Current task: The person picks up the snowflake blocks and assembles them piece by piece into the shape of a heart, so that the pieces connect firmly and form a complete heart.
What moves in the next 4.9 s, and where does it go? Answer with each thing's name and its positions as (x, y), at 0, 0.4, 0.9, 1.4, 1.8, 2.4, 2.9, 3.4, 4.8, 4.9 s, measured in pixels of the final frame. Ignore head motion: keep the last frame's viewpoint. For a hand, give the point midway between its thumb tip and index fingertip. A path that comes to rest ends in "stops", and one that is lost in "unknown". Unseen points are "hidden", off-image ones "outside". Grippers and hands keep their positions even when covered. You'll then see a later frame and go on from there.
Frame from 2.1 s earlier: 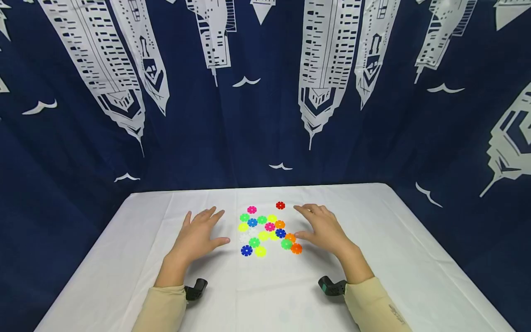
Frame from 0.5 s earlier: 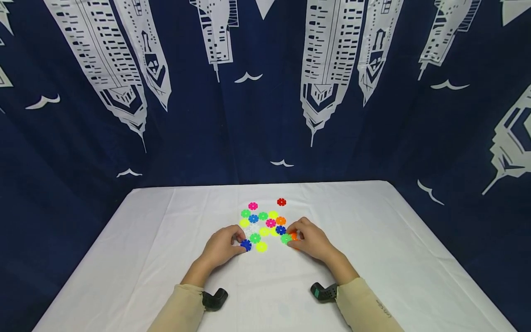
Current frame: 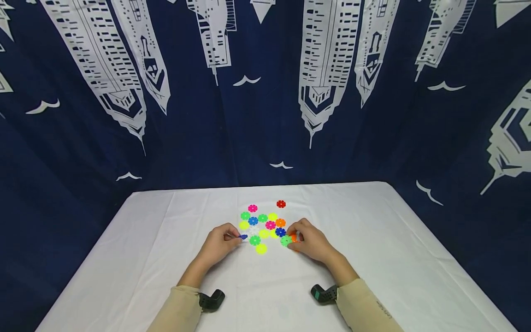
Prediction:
dark blue snowflake block: (242, 237) (238, 228) (238, 211) (258, 194) (265, 198) (266, 204) stops
green snowflake block: (286, 241) (289, 240) (287, 215) (280, 192) (282, 192) (280, 197) (276, 199) stops
left hand: (246, 240) (241, 228) (244, 210) (265, 193) (270, 195) (272, 201) stops
right hand: (293, 240) (295, 240) (291, 216) (283, 192) (285, 190) (282, 197) (279, 200) stops

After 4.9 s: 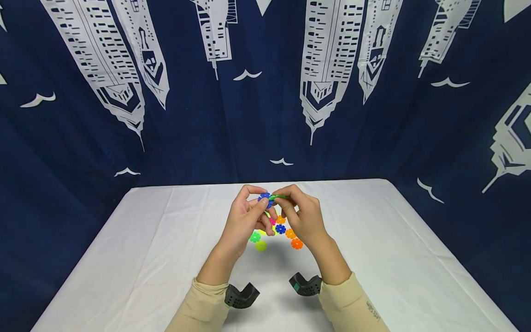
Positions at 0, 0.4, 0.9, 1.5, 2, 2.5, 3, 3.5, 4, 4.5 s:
dark blue snowflake block: (266, 200) (264, 199) (260, 194) (258, 193) (261, 194) (265, 197) (268, 200) (271, 205) stops
green snowflake block: (276, 196) (275, 198) (272, 194) (270, 192) (272, 194) (276, 201) (277, 210) (277, 212) (275, 214) (274, 217)
dark blue snowflake block: (280, 229) (280, 229) (280, 229) (280, 228) (282, 231) (284, 213) (291, 191) (285, 196) (280, 199) (278, 201)
left hand: (274, 197) (273, 195) (268, 193) (265, 190) (268, 192) (272, 194) (274, 197) (278, 201) stops
right hand: (281, 198) (279, 198) (281, 199) (284, 228) (286, 231) (286, 214) (293, 189) (289, 193) (286, 196) (284, 198)

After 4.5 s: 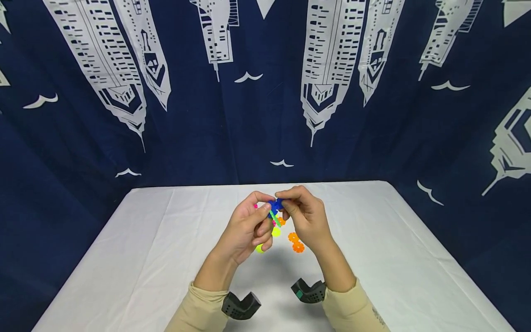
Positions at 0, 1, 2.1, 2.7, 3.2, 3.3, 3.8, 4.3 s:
dark blue snowflake block: (272, 209) (277, 210) (271, 208) (259, 201) (258, 204) stops
green snowflake block: (275, 219) (283, 218) (281, 216) (271, 206) (271, 204) (271, 204) (268, 203) (267, 202)
dark blue snowflake block: (279, 203) (284, 202) (277, 199) (263, 191) (254, 198) stops
left hand: (277, 205) (284, 205) (286, 216) (276, 198) (271, 203) (272, 201) (277, 204) (277, 202)
right hand: (285, 200) (291, 198) (291, 195) (285, 204) (281, 222) (281, 225) (281, 233) (281, 231)

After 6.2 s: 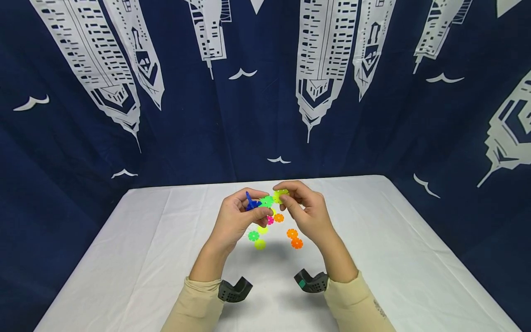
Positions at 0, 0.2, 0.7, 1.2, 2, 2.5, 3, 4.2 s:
green snowflake block: (266, 202) (266, 203) (266, 203) (268, 204) (269, 205) (269, 206) hidden (250, 202)
yellow snowflake block: (280, 196) (280, 196) (278, 196) (277, 197) (277, 197) (275, 198) (265, 192) (252, 189)
left hand: (275, 203) (276, 205) (276, 205) (277, 206) (277, 207) (279, 201) (270, 195) (259, 189)
right hand: (284, 194) (283, 194) (281, 194) (281, 197) (283, 193) (281, 193) (282, 191) (267, 230)

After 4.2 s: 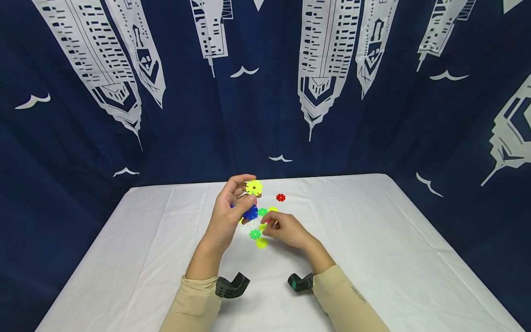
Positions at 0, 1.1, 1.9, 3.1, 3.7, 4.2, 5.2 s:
yellow snowflake block: (254, 188) (254, 191) (255, 193) (257, 194) (258, 196) stops
yellow snowflake block: (261, 243) (261, 242) (265, 227) (277, 192) (274, 196) (272, 198) (270, 202)
right hand: (269, 229) (267, 242) (267, 228) (283, 189) (279, 195) (276, 196) (274, 201)

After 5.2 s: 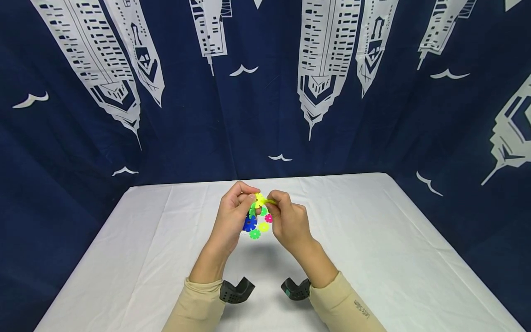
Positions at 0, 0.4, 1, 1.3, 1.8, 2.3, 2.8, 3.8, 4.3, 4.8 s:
dark blue snowflake block: (250, 222) (250, 222) (252, 219) (256, 220) (258, 221) (258, 219) (260, 219) (266, 220) (263, 219) (263, 217)
green snowflake block: (252, 210) (252, 211) (254, 207) (258, 208) hidden hidden hidden (263, 215) hidden hidden
dark blue snowflake block: (246, 227) (246, 227) (247, 223) (251, 221) (251, 222) (251, 220) (253, 220) (256, 226) (254, 225) (253, 223)
orange snowflake block: (292, 232) (292, 232) (292, 232) (292, 232) (292, 232) (292, 232) (292, 232) (294, 230) (290, 220) (290, 196)
left hand: (263, 196) (262, 195) (262, 192) (267, 192) (266, 195) (266, 194) (271, 198) (274, 198) stops
right hand: (273, 200) (271, 200) (275, 197) (277, 196) (276, 198) (284, 197) (296, 215) (299, 230) (296, 220) (297, 196)

